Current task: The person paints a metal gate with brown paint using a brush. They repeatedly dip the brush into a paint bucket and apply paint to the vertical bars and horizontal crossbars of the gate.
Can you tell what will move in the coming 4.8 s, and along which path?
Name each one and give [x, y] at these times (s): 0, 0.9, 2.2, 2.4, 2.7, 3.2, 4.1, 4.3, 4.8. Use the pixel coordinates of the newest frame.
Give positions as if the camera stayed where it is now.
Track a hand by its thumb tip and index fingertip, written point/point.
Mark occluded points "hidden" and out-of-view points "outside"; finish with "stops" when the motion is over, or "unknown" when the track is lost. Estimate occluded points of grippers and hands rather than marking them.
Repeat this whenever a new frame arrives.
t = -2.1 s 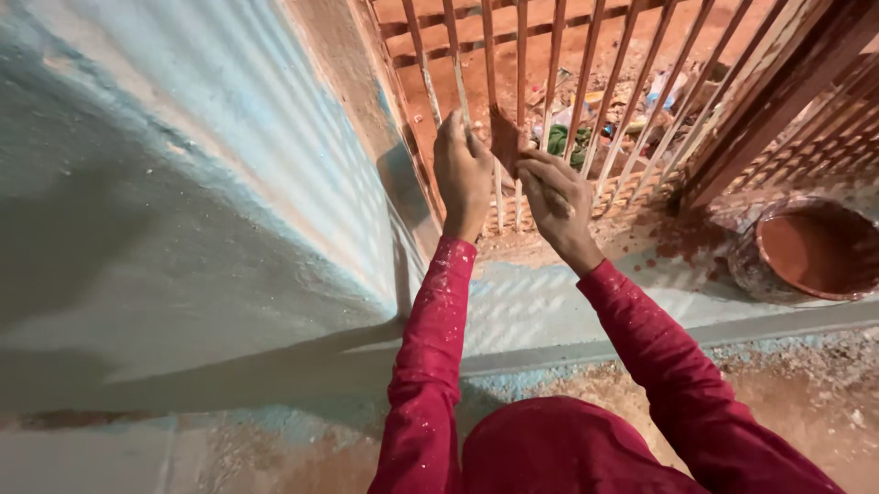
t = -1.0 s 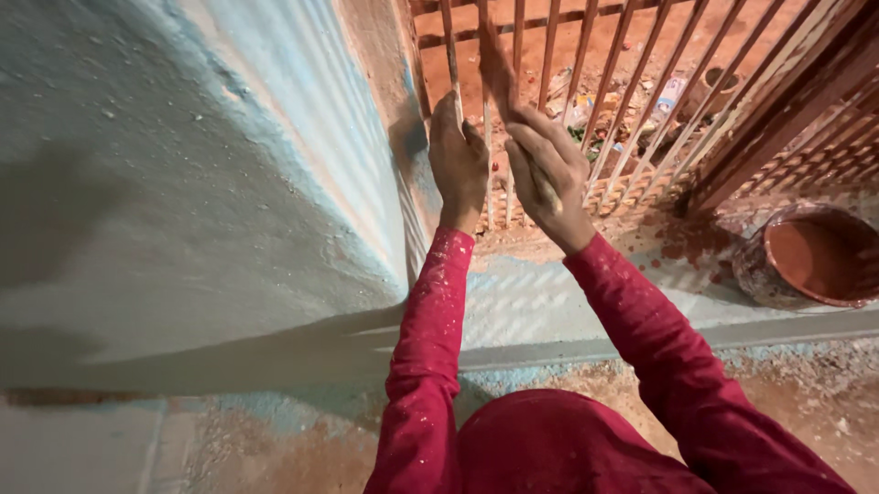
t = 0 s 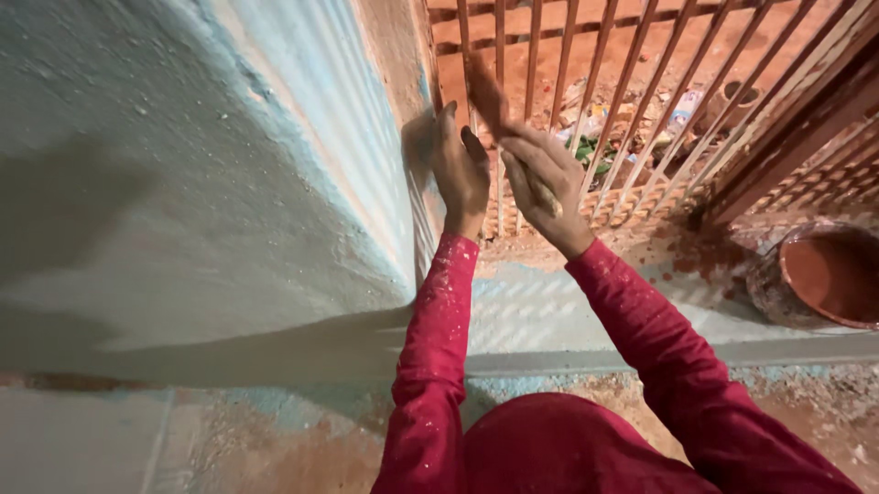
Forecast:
paintbrush with wooden handle: [504, 126] [490, 146] [502, 155] [502, 175] [499, 166] [586, 219] outside outside outside
left hand: [467, 132]/[454, 103] [462, 137]/[450, 109] [466, 149]/[454, 124] [466, 151]/[454, 126] [467, 153]/[458, 127] [535, 179]/[530, 155] [819, 301]/[815, 282] [816, 303]/[808, 282] [762, 311]/[748, 292]
right hand: [509, 154]/[510, 142] [499, 165]/[496, 153] [509, 187]/[509, 176] [503, 199]/[499, 186] [505, 200]/[504, 187] [591, 235]/[596, 223] outside outside outside

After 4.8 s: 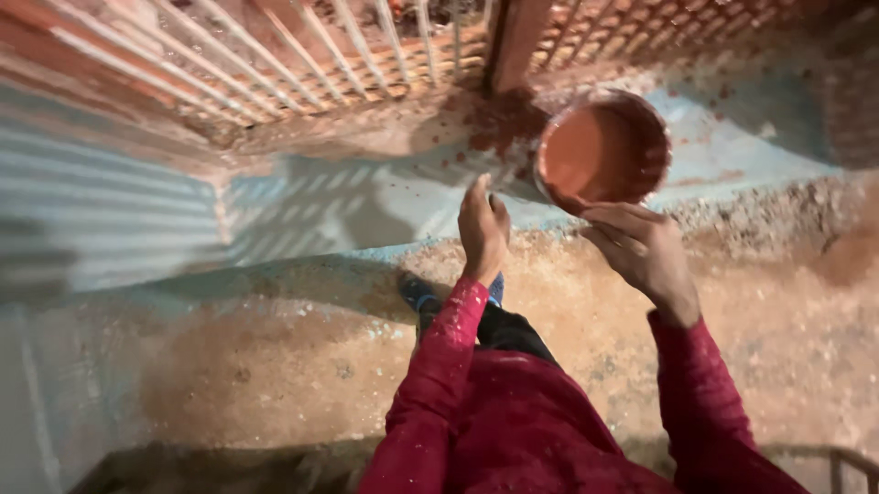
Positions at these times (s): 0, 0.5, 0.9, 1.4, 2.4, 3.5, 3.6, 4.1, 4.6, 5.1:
paintbrush with wooden handle: [593, 217] [451, 189] [257, 153] [178, 124] [215, 104] [203, 127] [199, 124] [209, 118] [218, 145] [209, 147]
left hand: [494, 197]/[486, 175] [347, 177]/[333, 159] [189, 117]/[170, 97] [167, 90]/[131, 64] [157, 94]/[133, 72] [208, 91]/[200, 82] [212, 93]/[203, 83] [213, 109]/[193, 86] [194, 107]/[183, 89] [191, 111]/[166, 90]
right hand: [586, 231]/[590, 212] [484, 190]/[475, 183] [278, 175]/[275, 159] [196, 141]/[179, 130] [223, 108]/[225, 105] [217, 134]/[206, 128] [213, 132]/[201, 129] [224, 126]/[209, 120] [231, 152]/[218, 148] [227, 160]/[216, 152]

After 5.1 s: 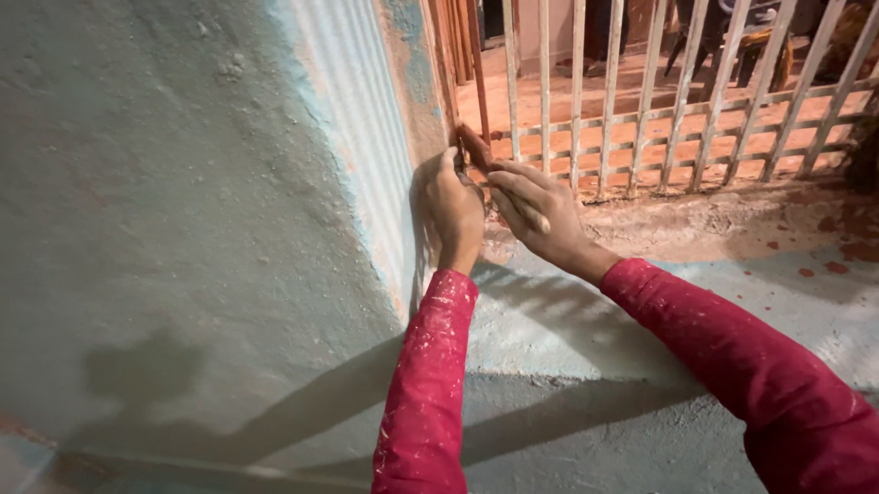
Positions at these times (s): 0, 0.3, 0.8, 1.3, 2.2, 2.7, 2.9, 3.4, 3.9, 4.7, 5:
paintbrush with wooden handle: [490, 166] [502, 201] [520, 166] [525, 171] [540, 132] [540, 210] [552, 140] [569, 177] [581, 179] [576, 185] [583, 170]
left hand: [461, 175]/[453, 147] [464, 175]/[459, 148] [476, 180]/[474, 158] [480, 175]/[475, 152] [505, 192]/[493, 157] [500, 182]/[491, 154] [500, 182]/[491, 152] [525, 173]/[522, 149] [520, 172]/[516, 147] [522, 184]/[516, 153] [516, 184]/[514, 152]
right hand: [497, 194]/[494, 176] [503, 211]/[498, 195] [529, 187]/[526, 170] [534, 197]/[530, 181] [545, 151]/[538, 135] [545, 221]/[537, 214] [558, 165]/[548, 153] [575, 204]/[561, 191] [589, 193]/[579, 187] [582, 210]/[572, 199] [592, 194]/[585, 182]

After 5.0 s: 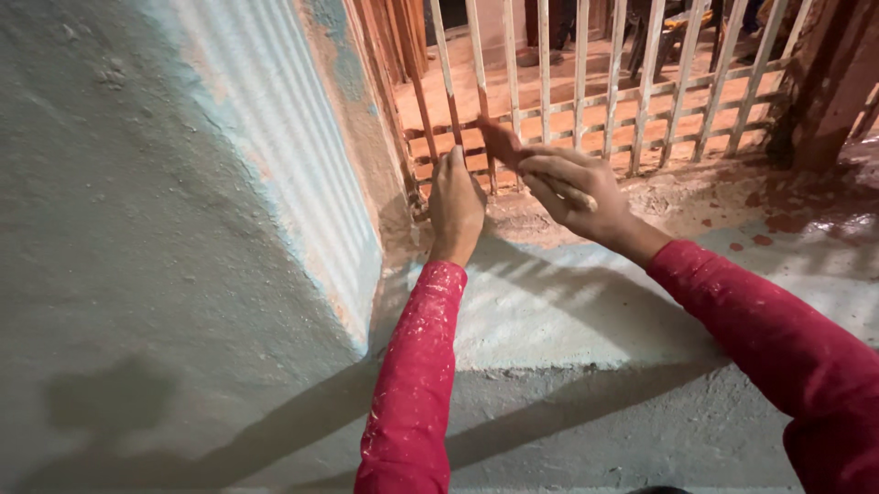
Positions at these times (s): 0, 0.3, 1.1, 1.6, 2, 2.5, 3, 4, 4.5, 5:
paintbrush with wooden handle: [521, 159] [517, 180] [524, 177] [543, 159] [543, 171] [550, 152] [570, 135] [549, 188] [571, 180] [594, 144]
left hand: [462, 177]/[457, 145] [464, 174]/[457, 147] [482, 161]/[472, 135] [489, 165]/[479, 134] [488, 167]/[483, 134] [493, 176]/[489, 136] [506, 178]/[498, 139] [524, 161]/[510, 136] [522, 163]/[513, 135] [524, 174]/[516, 132]
right hand: [531, 183]/[524, 171] [525, 199]/[515, 190] [529, 191]/[521, 183] [547, 175]/[542, 165] [545, 186]/[538, 179] [560, 179]/[555, 164] [574, 163]/[568, 148] [551, 208]/[545, 197] [572, 190]/[567, 179] [595, 157]/[591, 148]

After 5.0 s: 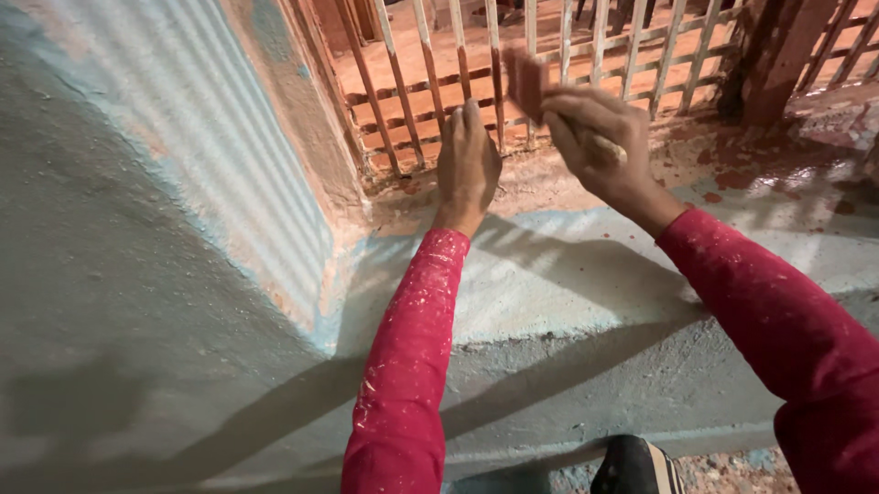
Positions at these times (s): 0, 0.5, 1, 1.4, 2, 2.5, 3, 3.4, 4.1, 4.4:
paintbrush with wooden handle: [547, 102] [542, 133] [540, 126] [529, 141] [561, 91] [564, 118] [562, 130] [566, 98] [602, 54] [583, 95]
left hand: [480, 138]/[469, 93] [481, 136]/[469, 96] [484, 135]/[473, 96] [477, 131]/[470, 95] [484, 153]/[473, 101] [484, 142]/[478, 99] [516, 138]/[512, 96] [503, 139]/[489, 86] [516, 130]/[504, 89] [500, 133]/[491, 96]
right hand: [548, 115]/[544, 106] [540, 150]/[534, 141] [548, 146]/[546, 134] [537, 162]/[531, 149] [567, 115]/[561, 107] [563, 144]/[557, 141] [574, 168]/[561, 158] [581, 135]/[571, 127] [603, 107]/[591, 94] [593, 142]/[574, 129]

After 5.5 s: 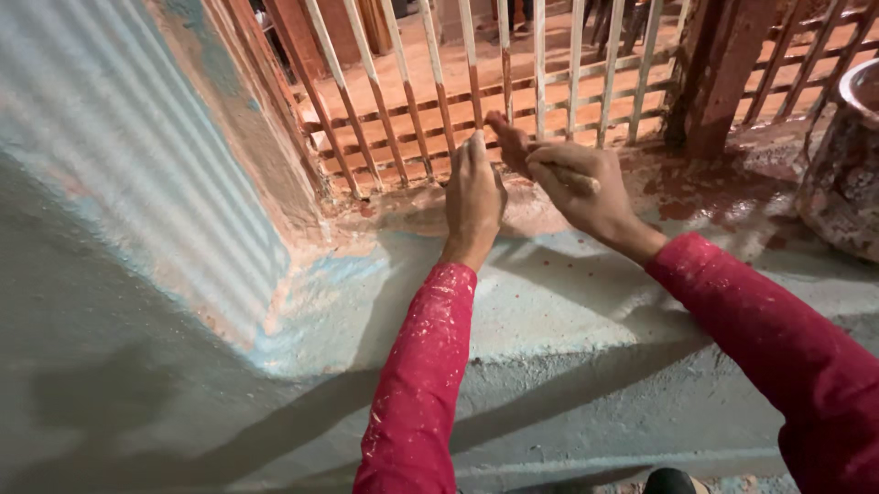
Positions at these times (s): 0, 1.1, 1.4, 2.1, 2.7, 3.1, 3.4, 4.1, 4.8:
paintbrush with wooden handle: [530, 156] [542, 157] [556, 150] [551, 157] [566, 139] [557, 132] [570, 100] [564, 140] [592, 115]
left hand: [482, 166]/[476, 128] [484, 167]/[475, 135] [485, 168]/[477, 137] [486, 178]/[481, 140] [488, 181]/[484, 142] [486, 176]/[481, 136] [490, 178]/[487, 143] [509, 141]/[489, 105] [517, 151]/[506, 117]
right hand: [533, 165]/[527, 157] [552, 174]/[545, 166] [565, 166]/[561, 156] [556, 166]/[552, 153] [566, 135]/[563, 127] [560, 127]/[555, 120] [574, 120]/[570, 113] [568, 156]/[562, 148] [594, 132]/[595, 119]

